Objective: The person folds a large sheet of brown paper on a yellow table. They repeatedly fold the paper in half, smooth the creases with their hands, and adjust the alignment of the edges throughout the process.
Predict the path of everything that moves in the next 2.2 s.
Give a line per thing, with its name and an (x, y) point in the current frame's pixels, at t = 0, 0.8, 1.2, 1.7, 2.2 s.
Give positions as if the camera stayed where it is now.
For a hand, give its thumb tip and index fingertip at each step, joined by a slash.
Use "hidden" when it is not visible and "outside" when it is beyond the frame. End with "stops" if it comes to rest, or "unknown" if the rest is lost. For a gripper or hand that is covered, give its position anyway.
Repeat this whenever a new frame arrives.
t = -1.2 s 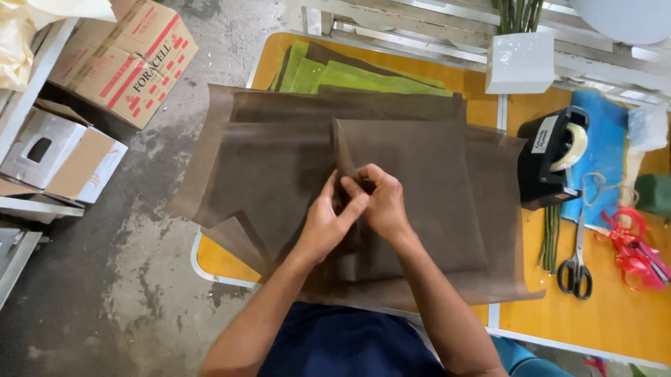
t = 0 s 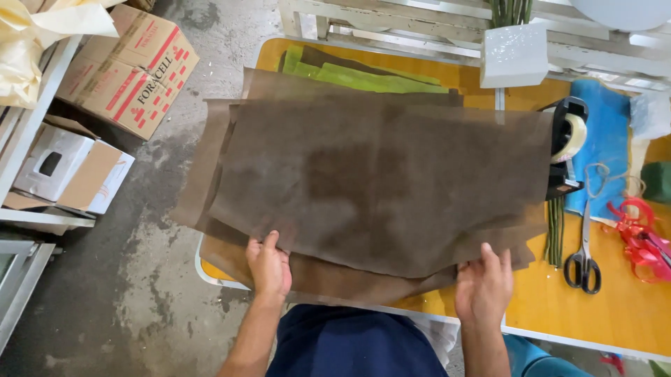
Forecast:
large brown paper sheet: (383, 183) (407, 205) (392, 196) (385, 192) (384, 191)
left hand: (276, 231)/(271, 231) (282, 245)/(271, 224) (259, 240)/(209, 221) (259, 244)/(211, 226) (261, 233)/(215, 226)
right hand: (484, 244)/(496, 253) (554, 286)/(565, 270) (537, 275)/(547, 269) (529, 270)/(536, 266) (510, 268)/(528, 262)

